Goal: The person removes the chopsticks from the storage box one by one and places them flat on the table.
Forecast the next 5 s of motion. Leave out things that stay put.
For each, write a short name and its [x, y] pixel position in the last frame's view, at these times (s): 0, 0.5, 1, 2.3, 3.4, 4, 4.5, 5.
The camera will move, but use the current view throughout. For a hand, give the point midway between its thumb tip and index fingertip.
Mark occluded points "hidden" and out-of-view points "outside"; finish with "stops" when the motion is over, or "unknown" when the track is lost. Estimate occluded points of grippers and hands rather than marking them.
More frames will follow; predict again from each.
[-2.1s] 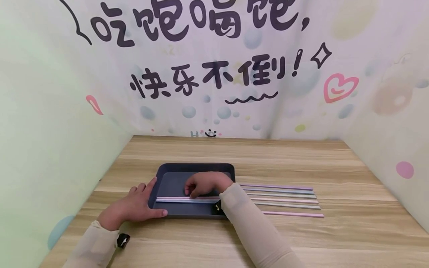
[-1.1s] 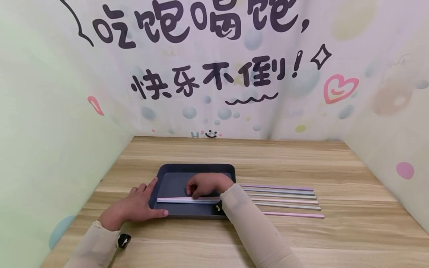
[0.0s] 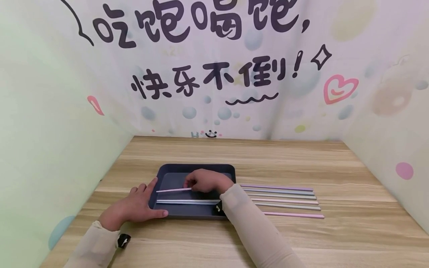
pink chopstick: [193, 189] [193, 185] [200, 181] [258, 175] [276, 184] stops
right hand: [189, 189] [188, 185] [196, 180] [253, 175] [272, 183] [271, 183] [271, 183] [261, 176]

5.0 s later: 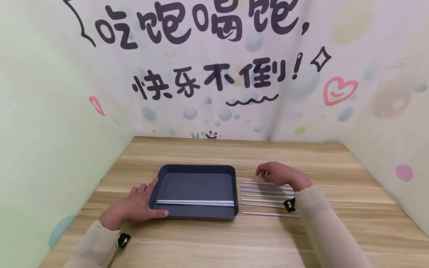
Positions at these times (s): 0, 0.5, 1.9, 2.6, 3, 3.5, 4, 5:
white chopstick: [196, 201] [196, 201] [195, 201] [197, 197] [197, 196] [195, 193] [194, 190] [198, 185]
right hand: [261, 176] [232, 171] [194, 199] [195, 198] [195, 196] [194, 193] [193, 191] [196, 184]

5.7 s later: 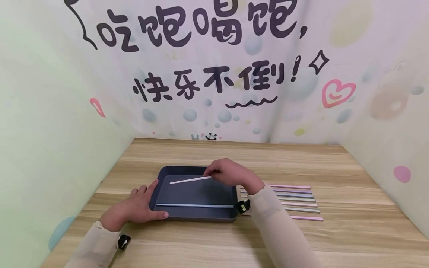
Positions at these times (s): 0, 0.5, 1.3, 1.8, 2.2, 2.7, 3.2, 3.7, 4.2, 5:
white chopstick: [208, 177] [222, 175] [258, 175] [273, 177] [274, 180] stops
right hand: [208, 176] [220, 175] [256, 175] [270, 178] [272, 181] [271, 182] [263, 177] [232, 174] [208, 184] [194, 198]

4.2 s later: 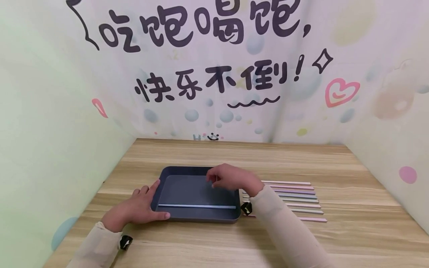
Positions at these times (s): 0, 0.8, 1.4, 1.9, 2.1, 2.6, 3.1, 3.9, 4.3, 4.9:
light blue chopstick: [196, 206] [196, 206] [197, 205] [198, 201] [198, 200] [197, 197] [196, 193] [221, 175] [258, 171] [274, 175]
right hand: [210, 184] [195, 199] [195, 203] [195, 201] [195, 200] [194, 196] [194, 192] [219, 174] [254, 170] [272, 174]

